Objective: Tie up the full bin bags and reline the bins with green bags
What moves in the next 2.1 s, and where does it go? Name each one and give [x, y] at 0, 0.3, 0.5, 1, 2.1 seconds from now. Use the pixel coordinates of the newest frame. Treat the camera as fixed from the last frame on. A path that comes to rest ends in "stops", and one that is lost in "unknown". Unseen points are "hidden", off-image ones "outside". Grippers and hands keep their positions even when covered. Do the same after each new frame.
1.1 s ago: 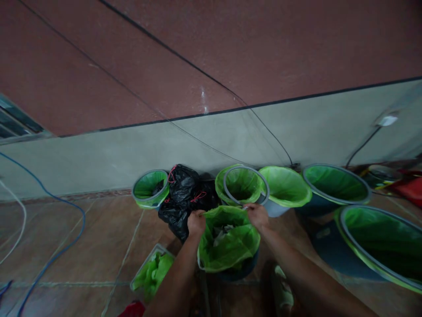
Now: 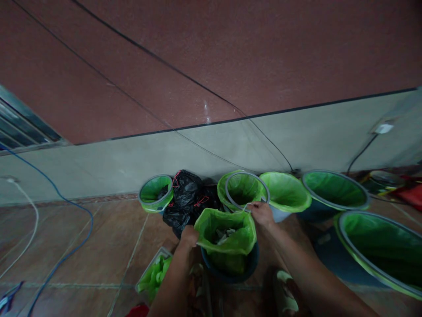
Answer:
green drawstring bag with rubbish: [229, 241] [229, 240] [228, 244] [229, 244] [231, 251]

